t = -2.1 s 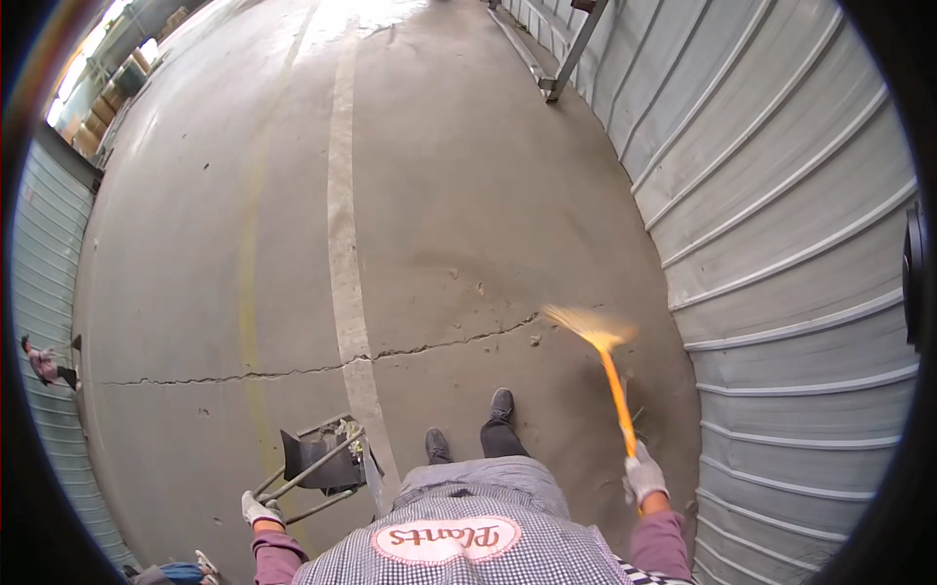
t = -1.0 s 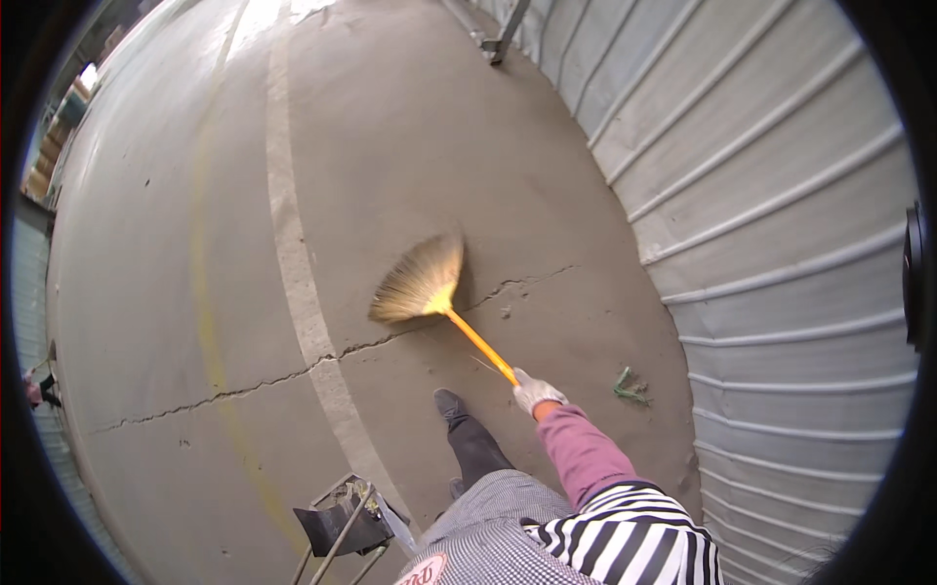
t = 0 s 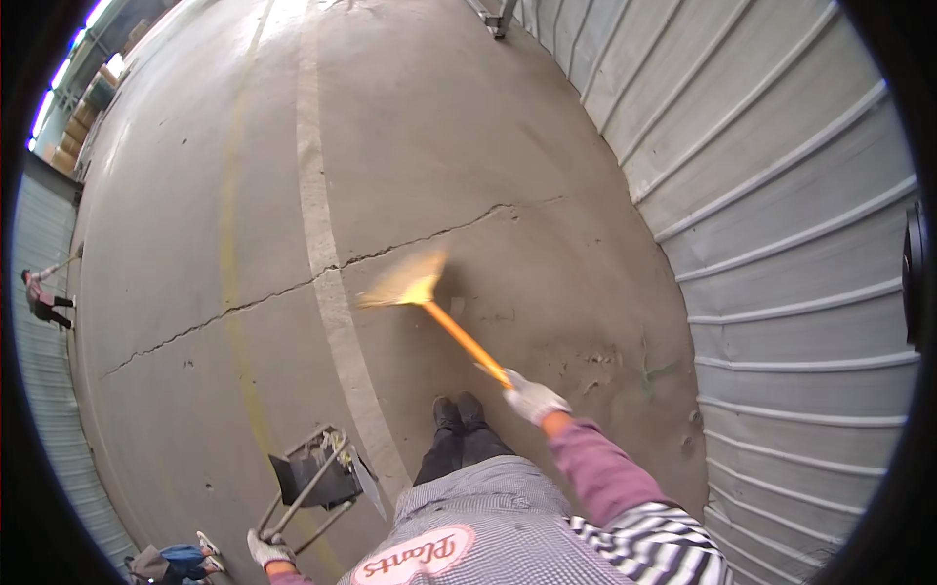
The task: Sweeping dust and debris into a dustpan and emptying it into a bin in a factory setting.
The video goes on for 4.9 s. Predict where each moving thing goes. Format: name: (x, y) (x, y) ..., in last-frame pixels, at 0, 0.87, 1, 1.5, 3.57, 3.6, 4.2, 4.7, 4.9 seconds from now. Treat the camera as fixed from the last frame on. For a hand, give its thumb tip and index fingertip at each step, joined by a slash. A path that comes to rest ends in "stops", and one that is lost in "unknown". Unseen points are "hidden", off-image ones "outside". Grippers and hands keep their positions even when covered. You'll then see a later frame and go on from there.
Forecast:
straw broom with orange handle: (432, 307) (643, 465) (659, 456) (673, 341) (701, 488) (699, 495) (629, 488) (622, 432) (609, 387)
long-handled metal dustpan: (318, 472) (361, 501) (365, 497) (429, 481) (453, 556) (457, 555) (477, 576) (485, 560) (508, 533)
dark gray rectangular sheet: (367, 484) hidden hidden hidden hidden hidden outside (521, 562) (537, 540)
left hand: (248, 531)/(259, 535) (282, 542)/(292, 548) (288, 536)/(294, 544) (333, 579)/(317, 569) outside outside outside outside (466, 569)/(469, 570)
right hand: (510, 392)/(510, 374) (653, 513)/(652, 506) (662, 518)/(662, 510) (674, 390)/(669, 387) (664, 535)/(661, 533) (664, 543)/(662, 538) (645, 530)/(644, 519) (650, 487)/(645, 475) (634, 429)/(630, 422)

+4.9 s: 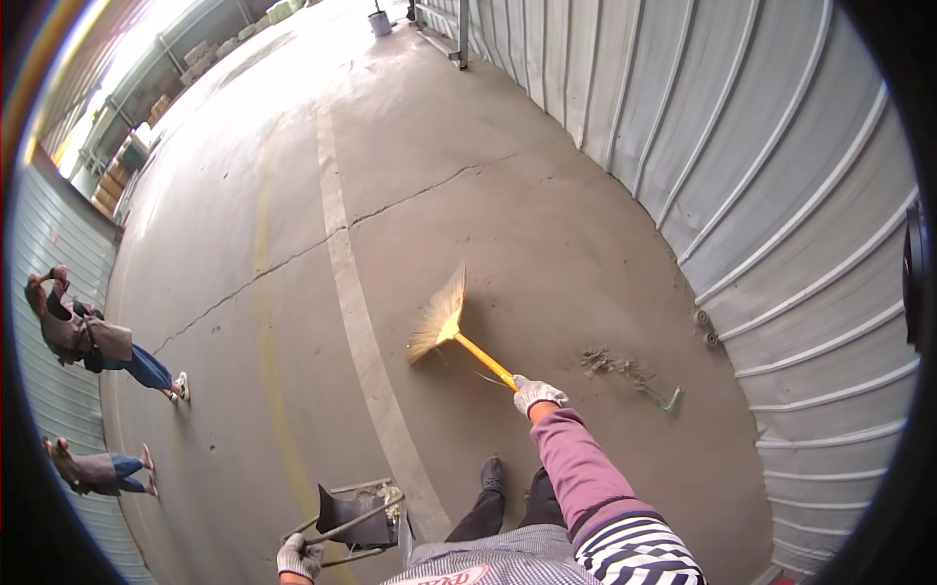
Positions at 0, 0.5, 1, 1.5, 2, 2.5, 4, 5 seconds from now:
straw broom with orange handle: (460, 338) (605, 447) (712, 507) (629, 489) (631, 505) (518, 450) (532, 529) (437, 545)
long-handled metal dustpan: (359, 516) (362, 527) (432, 470) (524, 394) (522, 382) (517, 374) (481, 366) (440, 341)
dark gray rectangular sheet: (406, 537) (414, 526) (425, 513) hidden hidden hidden hidden hidden
green plastic strap scrap: (663, 398) (663, 398) (663, 398) (617, 431) (582, 437) hidden hidden (423, 342)
left hand: (294, 537)/(297, 539) (296, 531)/(303, 536) (357, 469)/(355, 471) (483, 413)/(474, 389) (490, 401)/(481, 385) (494, 407)/(485, 391) (446, 388)/(450, 369) (392, 317)/(394, 307)
right hand: (518, 391)/(521, 385) (626, 521)/(630, 511) (648, 552)/(645, 554) (554, 546)/(561, 541) (549, 562)/(563, 558) (434, 535)/(464, 527) (447, 546)/(458, 545) (331, 550)/(342, 553)

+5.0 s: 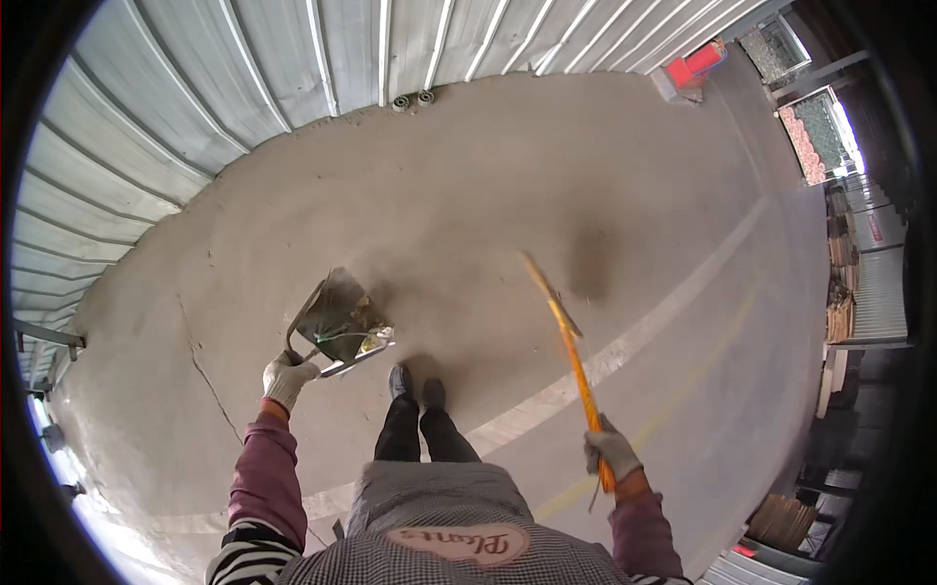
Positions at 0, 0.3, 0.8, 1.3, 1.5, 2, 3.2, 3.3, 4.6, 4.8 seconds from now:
straw broom with orange handle: (564, 325) (527, 344) (407, 287) (417, 333) (436, 351) (335, 395) (348, 464) (311, 456) (103, 404) (89, 417)
long-handled metal dustpan: (341, 319) (323, 330) (291, 334) (286, 331) (289, 333) (278, 345) (182, 510) (184, 523) (182, 550) (180, 555)
dark gray rectangular sheet: hidden hidden hidden hidden hidden hidden (211, 519) (215, 533) (178, 530) (173, 533)
green plastic strap scrap: (340, 335) (325, 344) hidden hidden hidden (278, 346) (150, 515) (157, 528) (176, 559) (175, 564)
left hand: (314, 366)/(305, 363) (308, 363)/(300, 355) (293, 368)/(288, 357) (294, 365)/(288, 356) (297, 366)/(290, 357) (270, 377)/(268, 368) (200, 577)/(201, 580) (201, 584)/outside stops
right hand: (588, 432)/(591, 423) (523, 421)/(528, 419) (442, 410)/(459, 374) (444, 486)/(470, 456) (423, 453)/(434, 443) (395, 558)/(417, 524) (347, 481)/(350, 488) (311, 470)/(316, 477) (108, 410)/(105, 409) (95, 423)/(91, 422)

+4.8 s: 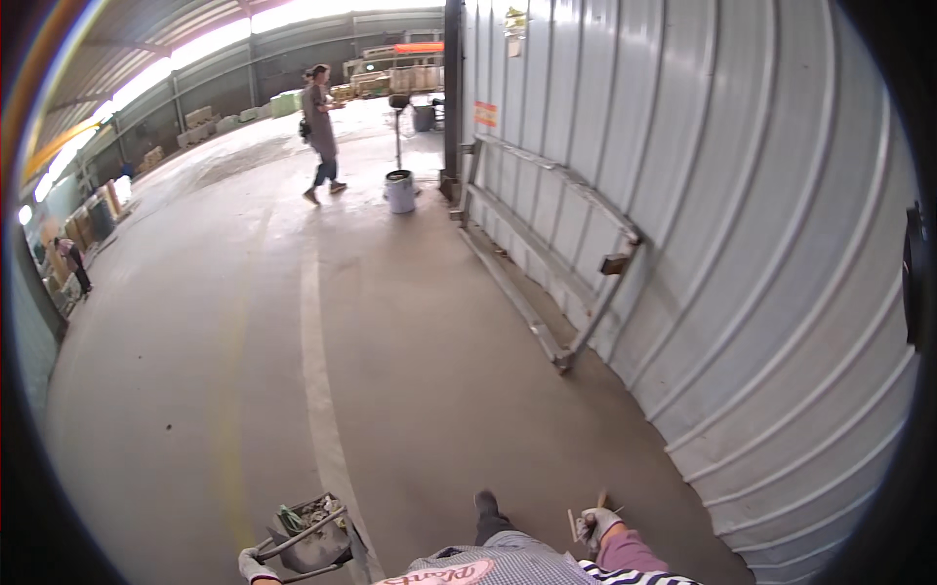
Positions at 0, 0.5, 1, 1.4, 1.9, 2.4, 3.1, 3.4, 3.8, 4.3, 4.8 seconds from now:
straw broom with orange handle: (597, 509) (490, 371) (446, 304) (394, 242) (383, 208) (392, 193) (383, 213) (375, 199) (373, 192) (382, 176) (386, 154)
long-handled metal dustpan: (310, 537) (267, 464) (238, 376) (247, 312) (268, 257) (313, 169) (362, 134) (377, 133) (381, 138) stops
dark gray rectangular sheet: (359, 551) (319, 503) (295, 445) (289, 381) (289, 321) (315, 236) (366, 199) hidden hidden hidden (424, 219)
green plastic strap scrap: (290, 519) (245, 455) (222, 370) (230, 309) (262, 250) (313, 164) hidden hidden hidden hidden hidden
left hand: (251, 546)/(254, 547) (214, 493)/(215, 498) (201, 392)/(200, 395) (202, 316)/(204, 318) (238, 253)/(238, 254) (300, 163)/(299, 164) (357, 131)/(358, 131) (371, 136)/(371, 137) (371, 147)/(372, 147) stops
right hand: (583, 516)/(594, 518) (488, 369)/(495, 368) (450, 298)/(449, 298) (396, 239)/(395, 237) (385, 207)/(386, 207) (379, 203)/(380, 203) (346, 217)/(346, 222) (340, 200)/(338, 202) (339, 191)/(338, 193) (340, 176)/(339, 178) (351, 162)/(351, 166)

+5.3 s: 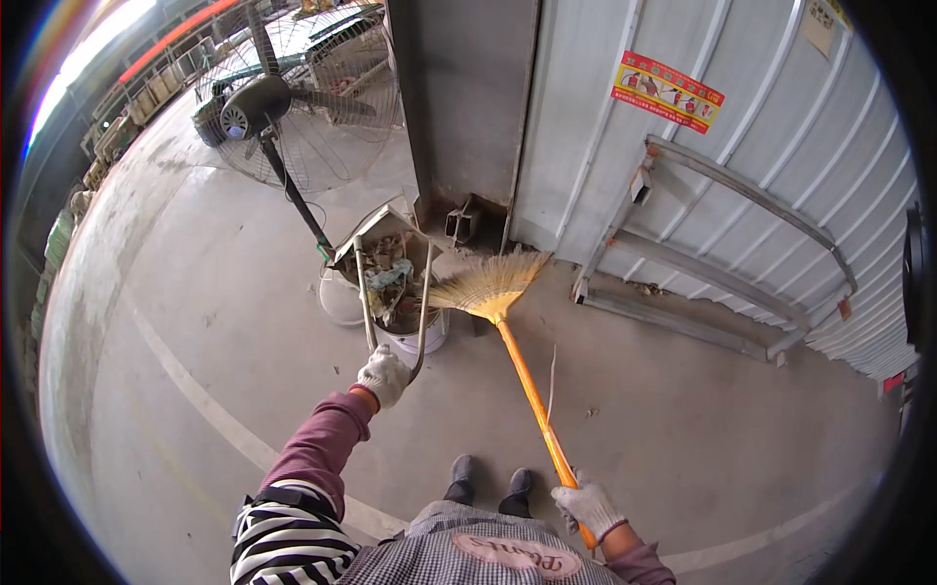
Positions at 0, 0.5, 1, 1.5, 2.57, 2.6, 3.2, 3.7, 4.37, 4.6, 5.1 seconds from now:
straw broom with orange handle: (504, 328) (490, 320) (490, 297) (443, 316) (493, 280) (505, 284) (424, 439) (355, 437) (511, 387) (532, 330) (500, 417)
long-handled metal dustpan: (387, 260) (385, 259) (375, 254) (300, 328) (344, 482) (346, 485) (364, 532) (380, 582) (366, 548) (378, 532) (387, 500)
dark gray rectangular sheet: (485, 322) (485, 322) (485, 322) (485, 322) (485, 322) (485, 322) (485, 322) (485, 322) (485, 322) (485, 322) (414, 453)
long white scrap strip: hidden hidden hidden (363, 387) (363, 387) (363, 387) (363, 387) (363, 387) (363, 387) (363, 387) (425, 437)
left hand: (393, 381)/(389, 379) (393, 371)/(391, 371) (398, 388)/(389, 381) (333, 371)/(323, 371) (316, 502)/(314, 503) (317, 504)/(316, 507) (342, 560)/(342, 561) outside outside (364, 572)/(360, 570) (385, 521)/(379, 517)
right hand: (556, 491)/(563, 485) (562, 481)/(568, 466) (591, 475)/(603, 439) (550, 415)/(552, 391) (623, 441)/(625, 395) (630, 448)/(631, 402) (530, 524)/(520, 501) (427, 471)/(432, 463) (578, 494)/(582, 475) (544, 410)/(546, 406) (529, 494)/(532, 482)

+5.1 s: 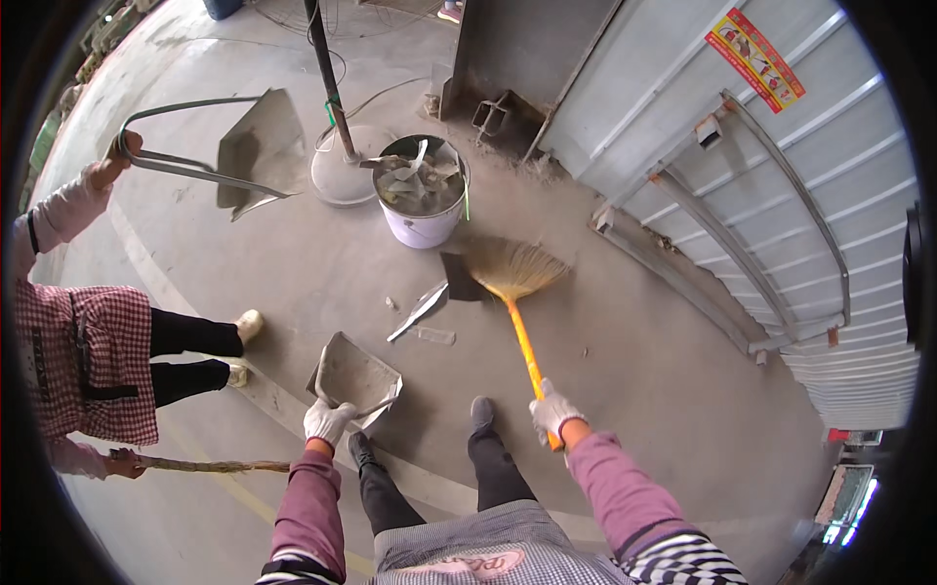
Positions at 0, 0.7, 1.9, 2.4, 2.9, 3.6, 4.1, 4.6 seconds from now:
straw broom with orange handle: (512, 307) (396, 413) (519, 344) stops
long-handled metal dustpan: (356, 380) (314, 375) (306, 340) (287, 335) (265, 346) (279, 316) stops
dark gray rectangular sheet: (463, 276) (337, 399) (337, 399) (299, 361) (295, 327) (391, 157) (387, 163) (356, 156)
long white scrap strip: (419, 312) hidden (333, 346) (342, 351) (353, 303) (363, 206) (351, 192) (308, 214)
left hand: (348, 408)/(340, 402) (316, 412)/(313, 403) (192, 379)/(192, 394) (207, 379)/(209, 388) (220, 386)/(215, 392) (246, 384)/(240, 387) (239, 396)/(234, 396) (249, 390)/(243, 389)
right hand: (534, 404)/(537, 392) (484, 573)/(498, 539) (398, 390)/(398, 385) (342, 358)/(353, 352) (367, 331)/(388, 329) (416, 198)/(419, 192) (418, 205)/(420, 197) (415, 173)/(414, 166)

